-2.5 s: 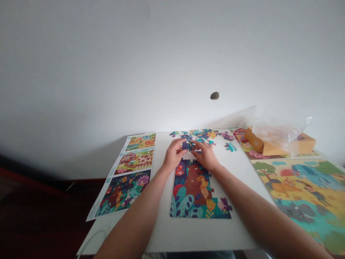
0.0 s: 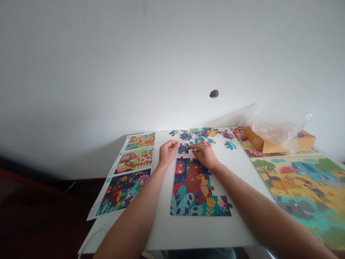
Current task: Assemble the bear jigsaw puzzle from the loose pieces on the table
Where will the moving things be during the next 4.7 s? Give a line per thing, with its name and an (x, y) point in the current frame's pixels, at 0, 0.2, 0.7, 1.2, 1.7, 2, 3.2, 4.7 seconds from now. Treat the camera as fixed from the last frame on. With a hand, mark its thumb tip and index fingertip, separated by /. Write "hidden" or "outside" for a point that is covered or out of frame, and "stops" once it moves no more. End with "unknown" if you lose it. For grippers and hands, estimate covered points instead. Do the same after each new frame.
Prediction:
dark blue edge puzzle piece: (183, 149) (182, 149) (182, 151) (183, 153) (183, 152) (183, 153) (189, 153) (191, 151)
left hand: (179, 144)/(179, 144) (178, 144)/(178, 144) (178, 146)/(178, 147) (180, 151)/(183, 149) (181, 152)/(182, 149) (181, 152)/(180, 149) (187, 149)/(188, 147) (186, 153)/(189, 148)
right hand: (193, 151)/(188, 147) (200, 146)/(195, 144) (210, 144)/(205, 142) (197, 151)/(193, 149) (200, 155)/(190, 151) (195, 160)/(190, 149) (194, 151)/(192, 148) (197, 154)/(197, 156)

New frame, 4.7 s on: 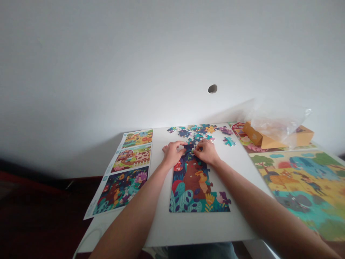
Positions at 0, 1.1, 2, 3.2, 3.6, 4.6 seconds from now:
left hand: (184, 150)/(187, 145) (186, 150)/(189, 145) (187, 151)/(192, 152) (183, 150)/(189, 147) (185, 152)/(190, 147) (185, 150)/(189, 150)
right hand: (195, 150)/(196, 153) (196, 151)/(196, 151) (202, 150)/(196, 146) (201, 150)/(192, 145) (195, 151)/(192, 149) (198, 149)/(191, 150)

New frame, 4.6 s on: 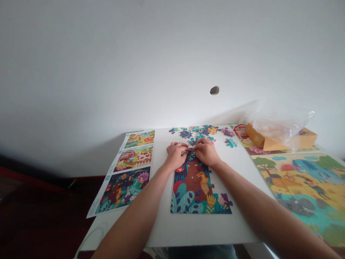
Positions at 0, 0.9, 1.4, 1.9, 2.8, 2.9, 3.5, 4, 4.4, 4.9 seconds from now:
navy and teal puzzle piece: hidden hidden hidden (193, 143) (184, 141) (184, 142) (184, 143) (184, 143) (183, 143) (182, 139)
left hand: (187, 151)/(191, 151) (184, 154)/(190, 155) (185, 154)/(190, 154) (188, 151)/(192, 146) (184, 149)/(183, 144) (185, 148)/(184, 142) (187, 147)/(185, 138) (187, 148)/(186, 139) (181, 146)/(183, 138) (185, 141)/(182, 132)
right hand: (200, 150)/(192, 151) (200, 152)/(193, 151) (200, 153)/(193, 151) (204, 148)/(199, 146) stops

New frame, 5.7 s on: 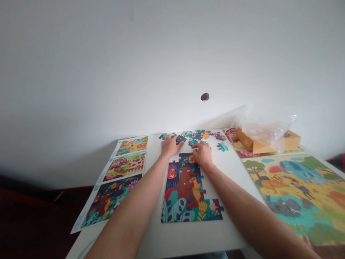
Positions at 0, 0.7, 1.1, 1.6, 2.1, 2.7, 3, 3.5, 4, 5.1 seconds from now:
blue corner puzzle piece: (181, 139) (177, 144) (178, 143) (180, 146) (181, 147) (180, 147) (179, 148) (173, 152) (174, 154) (175, 158)
left hand: (182, 142)/(178, 137) (171, 143)/(171, 145) (176, 144)/(174, 147) (179, 149)/(177, 151) (176, 149)/(176, 142) (175, 149)/(175, 143) (174, 150)/(175, 144) (168, 153)/(170, 149) (169, 154)/(171, 150) (170, 156)/(172, 153)
right hand: (197, 151)/(192, 148) (197, 151)/(192, 149) (191, 154)/(184, 148) (186, 150)/(185, 149) (188, 149)/(188, 153) (187, 149)/(186, 146) (186, 150)/(185, 148) (189, 150)/(187, 145) (189, 152)/(184, 151) (186, 158)/(180, 157)

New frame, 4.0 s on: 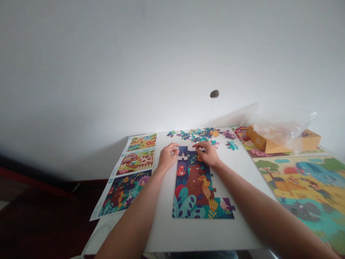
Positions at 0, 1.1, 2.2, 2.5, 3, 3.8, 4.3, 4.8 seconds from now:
left hand: (177, 151)/(180, 147) (178, 153)/(180, 150) (180, 155)/(180, 152) (180, 155)/(180, 152) (181, 157)/(182, 151) (184, 158)/(186, 153) (186, 158)/(187, 153) (176, 151)/(161, 149)
right hand: (198, 149)/(193, 148) (194, 156)/(189, 155) (194, 156)/(188, 155) (194, 156)/(187, 152) (196, 156)/(189, 154) (201, 154)/(196, 155) (205, 152)/(199, 154) (205, 152)/(199, 154)

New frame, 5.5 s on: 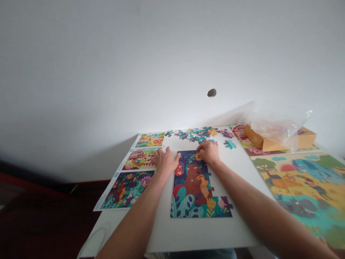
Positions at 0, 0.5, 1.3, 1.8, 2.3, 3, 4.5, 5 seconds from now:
left hand: (178, 153)/(169, 148) (181, 157)/(183, 154) (194, 166)/(192, 158) (195, 169)/(193, 157) (197, 174)/(197, 157) (194, 171)/(194, 159) (194, 173)/(196, 158) (195, 173)/(196, 157)
right hand: (204, 150)/(197, 151) (200, 154)/(191, 155) (199, 154)/(190, 154) (211, 146)/(207, 142) (206, 147)/(202, 144) (203, 146)/(199, 142) (204, 146)/(200, 144) (204, 144)/(201, 144)

